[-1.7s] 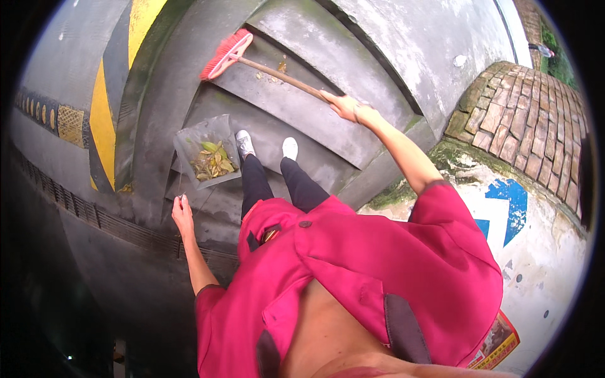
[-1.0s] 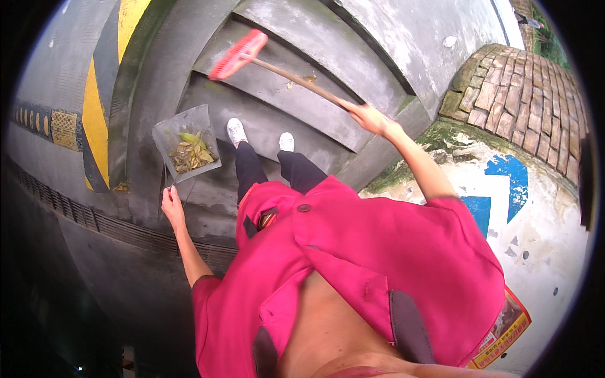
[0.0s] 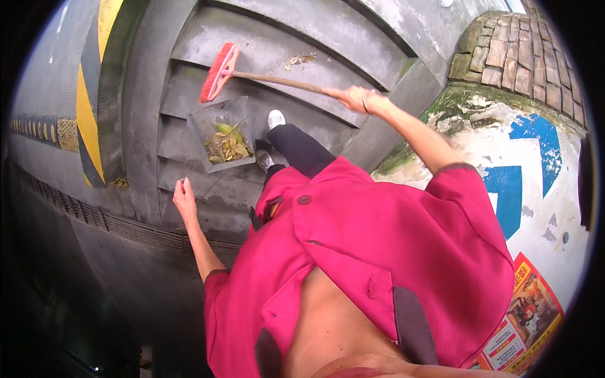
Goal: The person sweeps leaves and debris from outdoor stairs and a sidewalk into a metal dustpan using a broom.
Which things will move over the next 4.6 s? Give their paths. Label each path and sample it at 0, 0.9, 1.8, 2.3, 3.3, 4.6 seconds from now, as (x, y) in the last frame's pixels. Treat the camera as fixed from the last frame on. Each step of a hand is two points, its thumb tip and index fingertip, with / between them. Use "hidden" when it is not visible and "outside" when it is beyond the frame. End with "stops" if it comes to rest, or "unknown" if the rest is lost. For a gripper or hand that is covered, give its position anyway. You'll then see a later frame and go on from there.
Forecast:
red broom with wooden handle: (279, 81) (334, 80) (347, 163) (347, 163) (384, 173) (297, 176)
metal dustpan with wire handle: (223, 136) (268, 146) (298, 139) (292, 142) (323, 158) (278, 200)
left hand: (186, 180)/(187, 188) (262, 171)/(256, 177) (304, 153)/(296, 155) (291, 155)/(281, 156) (317, 166)/(308, 166) (266, 220)/(260, 225)
right hand: (346, 103)/(328, 91) (383, 111)/(374, 97) (371, 212)/(370, 190) (359, 207)/(360, 186) (385, 217)/(391, 197) (329, 199)/(315, 185)

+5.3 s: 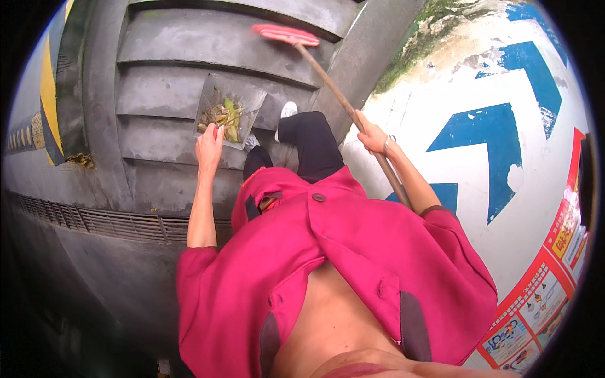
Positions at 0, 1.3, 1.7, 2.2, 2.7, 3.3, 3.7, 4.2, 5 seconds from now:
red broom with wooden handle: (331, 85) (279, 124) (231, 133) (232, 156) (258, 122) (422, 80) (401, 12) outside outside
metal dustpan with wire handle: (229, 112) (203, 151) (198, 175) (196, 164) (196, 168) (204, 32) outside outside outside
left hand: (223, 126)/(216, 132) (199, 186)/(195, 190) (187, 188)/(184, 193) (190, 190)/(189, 194) (168, 188)/(166, 197) (135, 54)/(126, 72) outside outside outside
right hand: (358, 136)/(354, 112) (314, 162)/(306, 138) (288, 154)/(268, 138) (293, 169)/(272, 153) (316, 160)/(298, 134) (419, 115)/(417, 103) (421, 63)/(417, 48) outside outside

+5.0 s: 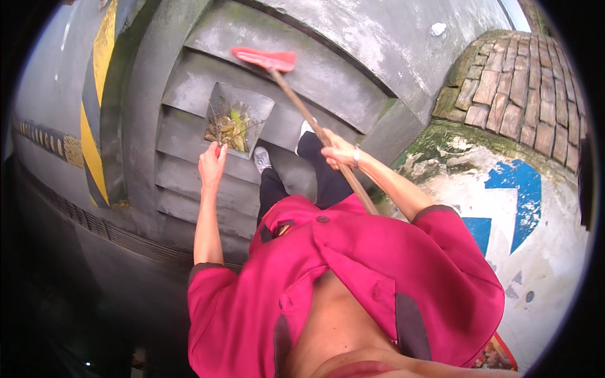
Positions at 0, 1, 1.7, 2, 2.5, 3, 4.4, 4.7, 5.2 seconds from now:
red broom with wooden handle: (301, 107) (220, 100) (343, 169) (281, 178) (366, 161) (339, 197) (397, 20) outside outside
metal dustpan with wire handle: (236, 121) (208, 176) (221, 164) (223, 162) (236, 149) (237, 124) (274, 3) outside outside
left hand: (226, 145)/(217, 151) (206, 212)/(203, 221) (214, 194)/(208, 199) (212, 188)/(205, 193) (200, 178)/(191, 179) (212, 153)/(201, 157) outside/(207, 10) outside outside
right hand: (325, 150)/(319, 133) (256, 123)/(238, 113) (349, 201)/(353, 182) (321, 216)/(311, 191) (384, 215)/(381, 191) (333, 218)/(334, 209) (415, 62)/(410, 51) (436, 7)/(432, 5) outside

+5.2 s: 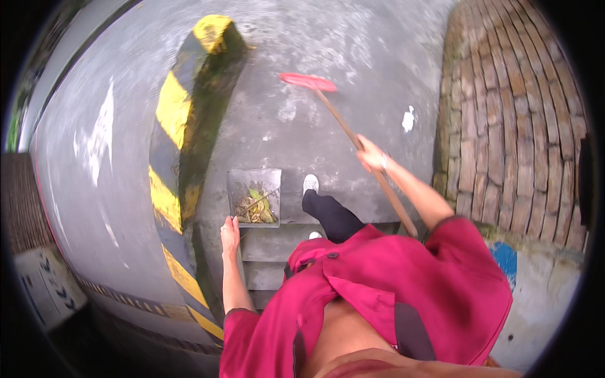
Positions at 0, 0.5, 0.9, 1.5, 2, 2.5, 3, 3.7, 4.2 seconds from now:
red broom with wooden handle: (344, 126) (282, 136) (346, 85) (449, 129) (433, 47) (446, 35) (435, 21) (420, 12) (423, 29)
metal dustpan with wire handle: (254, 198) (244, 167) (245, 146) (316, 35) outside outside (423, 3) (420, 5) (429, 15)
left hand: (234, 217)/(231, 222) (219, 169)/(215, 173) (215, 131)/(209, 140) (284, 16)/(274, 21) outside outside outside outside (432, 10)/(431, 8)
right hand: (359, 155)/(354, 138) (299, 155)/(294, 150) (361, 122)/(360, 111) (443, 130)/(445, 131) (428, 45)/(429, 46) (440, 32)/(441, 34) (427, 15)/(429, 22) (414, 6)/(415, 12) (405, 9)/(412, 21)

